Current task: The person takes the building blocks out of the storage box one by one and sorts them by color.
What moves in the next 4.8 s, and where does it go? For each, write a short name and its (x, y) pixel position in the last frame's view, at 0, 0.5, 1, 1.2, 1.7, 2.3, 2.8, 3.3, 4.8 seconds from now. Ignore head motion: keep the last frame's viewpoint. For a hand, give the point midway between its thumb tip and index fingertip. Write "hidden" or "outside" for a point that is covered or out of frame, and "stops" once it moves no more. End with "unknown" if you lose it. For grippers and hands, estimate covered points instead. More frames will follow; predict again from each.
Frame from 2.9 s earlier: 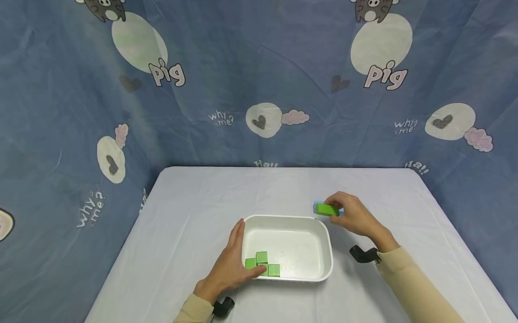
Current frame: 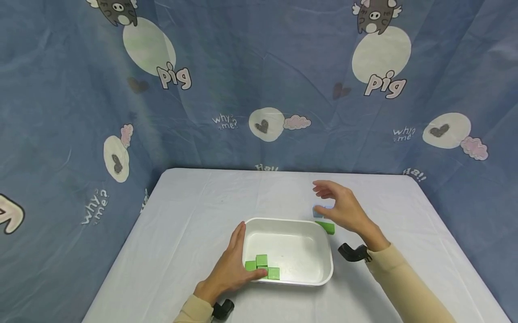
right hand: (305, 196) (285, 198) (267, 212) (262, 221) (258, 235) (258, 245) (257, 253) (257, 261) (260, 261)

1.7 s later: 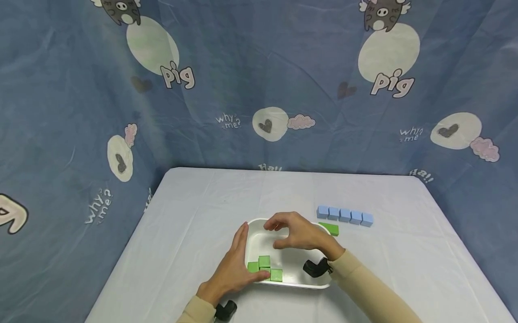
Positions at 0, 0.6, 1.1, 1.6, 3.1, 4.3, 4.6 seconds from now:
small square green block: (265, 261) (265, 261) (265, 261) (265, 261) (270, 261) (287, 232) (297, 227)
right hand: (261, 236) (261, 246) (260, 254) (259, 262) (263, 262) (278, 233) (287, 227)

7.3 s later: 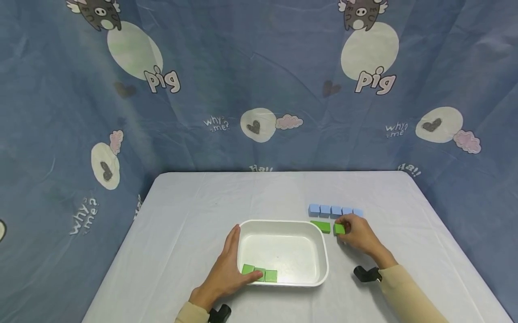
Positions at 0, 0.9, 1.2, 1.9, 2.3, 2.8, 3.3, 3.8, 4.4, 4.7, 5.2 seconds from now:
right hand: (330, 229) (323, 215) (314, 211) (294, 211) (284, 216) (270, 227) (261, 238) (260, 246) (261, 264) stops

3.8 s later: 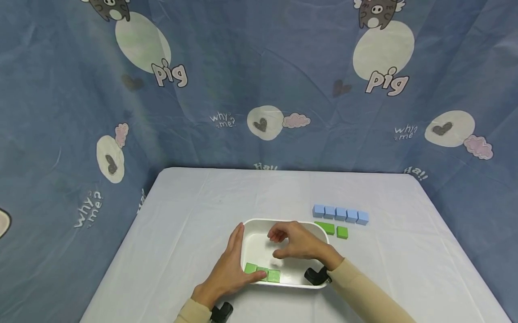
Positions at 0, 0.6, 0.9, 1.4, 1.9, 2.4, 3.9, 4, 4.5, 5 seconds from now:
small square green block: (274, 275) (274, 275) (273, 276) (274, 267) (273, 265) (276, 251) (327, 220) (332, 220) (353, 219) (360, 224)
right hand: (264, 245) (265, 263) (266, 268) (266, 267) (268, 264) (269, 251) (319, 222) (324, 221) (344, 220) (351, 224)

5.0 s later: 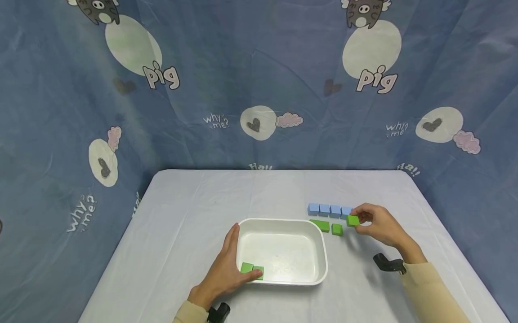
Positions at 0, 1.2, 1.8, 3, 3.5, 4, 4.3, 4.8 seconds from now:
small square green block: (353, 221) (351, 232) stops
right hand: (344, 221) (343, 235) (344, 228) (311, 203) (286, 206) (267, 211) (259, 219) (252, 229)

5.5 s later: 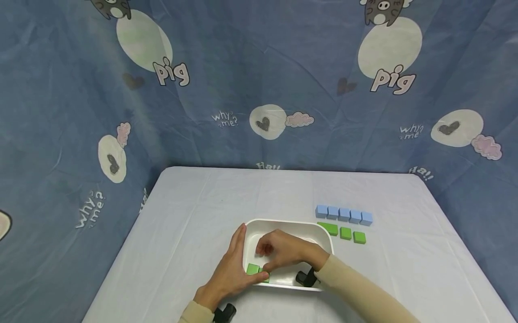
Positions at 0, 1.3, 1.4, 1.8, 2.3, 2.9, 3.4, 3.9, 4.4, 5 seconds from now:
small square green block: (264, 275) (267, 260) (266, 258) (267, 248) (281, 233) (313, 222) (343, 217) (366, 222) (376, 230) (375, 238)
right hand: (254, 261) (255, 262) (256, 260) (258, 249) (271, 234) (302, 223) (331, 218) (353, 221) (364, 229) (364, 239)

